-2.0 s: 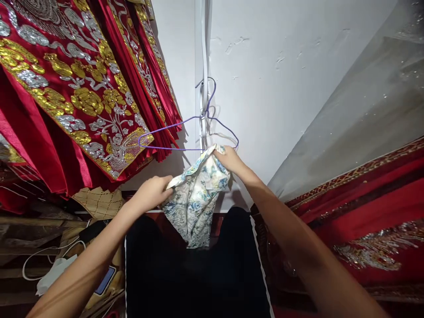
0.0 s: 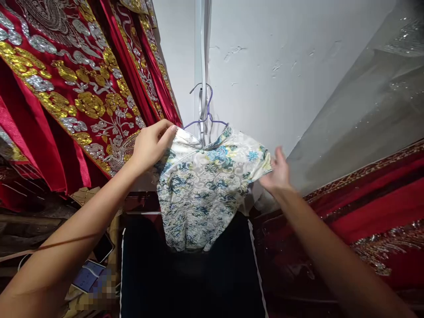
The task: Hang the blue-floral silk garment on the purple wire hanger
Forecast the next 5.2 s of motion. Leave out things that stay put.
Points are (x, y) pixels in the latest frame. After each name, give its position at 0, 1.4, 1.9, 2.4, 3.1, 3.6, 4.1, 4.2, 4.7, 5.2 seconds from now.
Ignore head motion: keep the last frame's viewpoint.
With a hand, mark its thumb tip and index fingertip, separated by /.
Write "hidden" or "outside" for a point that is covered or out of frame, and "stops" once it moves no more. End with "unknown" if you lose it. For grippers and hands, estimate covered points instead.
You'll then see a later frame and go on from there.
blue-floral silk garment: (202, 184) (171, 204) (209, 182) (207, 180) (192, 186) (200, 178) (204, 181) (204, 180) (198, 181) (198, 177)
purple wire hanger: (205, 128) (152, 148) (190, 118) (198, 127) (194, 132) stops
left hand: (175, 130)/(176, 134) (161, 139)/(162, 130) (178, 131)/(181, 114) (163, 139)/(172, 124) (170, 145)/(171, 155) (187, 196)/(189, 191) (198, 211)/(198, 213) (198, 211)/(198, 214) (206, 216)/(206, 221) (197, 178)/(199, 167)
right hand: (271, 144)/(256, 147) (211, 150)/(212, 157) (252, 115)/(251, 122) (266, 133)/(263, 143) (198, 172)/(201, 189) (199, 201)/(196, 212) (195, 206)/(195, 216) (196, 207)/(196, 215) (211, 161)/(209, 167) (209, 145)/(205, 151)

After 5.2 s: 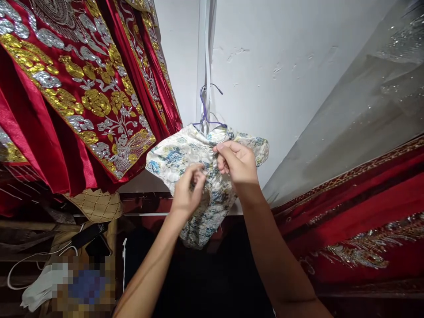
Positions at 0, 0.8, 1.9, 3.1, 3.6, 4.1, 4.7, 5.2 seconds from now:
blue-floral silk garment: (207, 177) (208, 183) (209, 217) (209, 190) (219, 183) (215, 185) (202, 223) (158, 240)
purple wire hanger: (206, 125) (206, 125) (206, 125) (216, 129) (209, 124) (207, 126) (175, 150) (199, 158)
right hand: (218, 144)/(213, 150) (212, 193)/(215, 204) (221, 185)/(220, 179) (250, 163)/(262, 131) unknown

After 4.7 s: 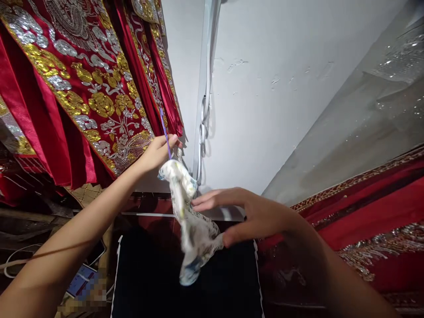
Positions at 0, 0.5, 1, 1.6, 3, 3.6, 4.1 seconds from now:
blue-floral silk garment: (191, 223) (148, 235) (197, 188) (194, 188) (209, 181) (198, 181) (205, 184)
purple wire hanger: (169, 152) (185, 161) (222, 126) (206, 134) (209, 134) stops
left hand: (180, 136)/(182, 147) (207, 144)/(225, 150) (147, 134)/(169, 141) (181, 187)/(178, 181) (210, 224)/(213, 208) (204, 213)/(206, 213) (198, 176)/(199, 166)
right hand: (222, 245)/(196, 208) (201, 183)/(211, 150) (233, 162)/(245, 127) (223, 174)/(225, 162) (212, 213)/(211, 213) (215, 176)/(219, 176) (211, 155)/(210, 158)

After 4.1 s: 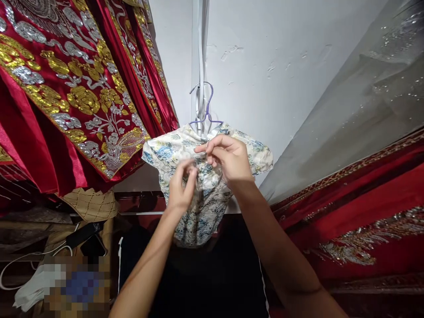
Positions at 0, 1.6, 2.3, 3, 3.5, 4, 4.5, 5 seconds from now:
blue-floral silk garment: (204, 181) (205, 206) (194, 211) (201, 198) (205, 211) (199, 194) (211, 189) (211, 181)
purple wire hanger: (207, 122) (207, 122) (207, 122) (207, 122) (207, 122) (224, 130) (208, 127) (208, 123)
left hand: (197, 173)/(196, 162) (203, 169)/(204, 173) (197, 192)/(201, 182) (176, 205)/(167, 212) (173, 208)/(173, 212) (175, 157)/(172, 162) (166, 136)/(171, 135) (156, 139)/(157, 145)

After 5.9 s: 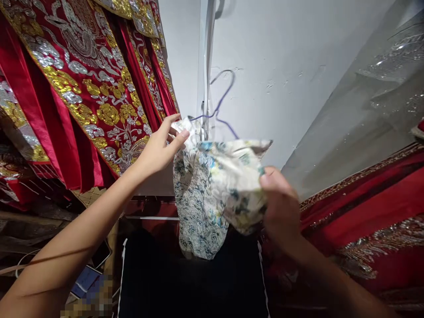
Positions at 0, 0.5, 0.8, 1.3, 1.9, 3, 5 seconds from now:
blue-floral silk garment: (215, 187) (170, 212) (192, 198) (207, 192) (205, 182) (205, 186) (203, 179)
purple wire hanger: (215, 122) (176, 175) (183, 141) (200, 141) stops
left hand: (189, 133)/(184, 119) (183, 151)/(186, 166) (161, 123)/(163, 127) (170, 146)/(167, 141) (180, 150)/(176, 147) (202, 220)/(197, 225) (152, 175)/(154, 176)
right hand: (258, 174)/(251, 183) (220, 175)/(219, 163) (232, 143)/(235, 156) (255, 148)/(252, 159) (211, 171)/(209, 167) (211, 210)/(216, 211) (205, 201)/(204, 189)

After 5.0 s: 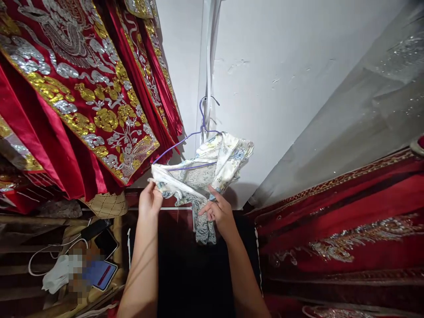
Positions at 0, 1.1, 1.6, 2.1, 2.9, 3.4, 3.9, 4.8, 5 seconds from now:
blue-floral silk garment: (205, 178) (223, 211) (210, 224) (187, 196) (201, 195) (219, 186) (209, 185) (147, 228) (189, 188)
purple wire hanger: (197, 141) (197, 141) (197, 141) (197, 141) (217, 145) (204, 137) (201, 138) (190, 173) (222, 145)
left hand: (154, 176)/(156, 176) (227, 188)/(233, 187) (197, 213)/(191, 221) (156, 180)/(157, 185) (175, 155)/(182, 148) (168, 140)/(169, 141) (166, 146)/(167, 150) (211, 156)/(225, 163) (183, 161)/(188, 170)
right hand: (209, 202)/(206, 188) (214, 210)/(213, 204) (222, 207)/(226, 204) (211, 156)/(208, 152) (229, 181)/(223, 173) (260, 158)/(256, 160) unknown

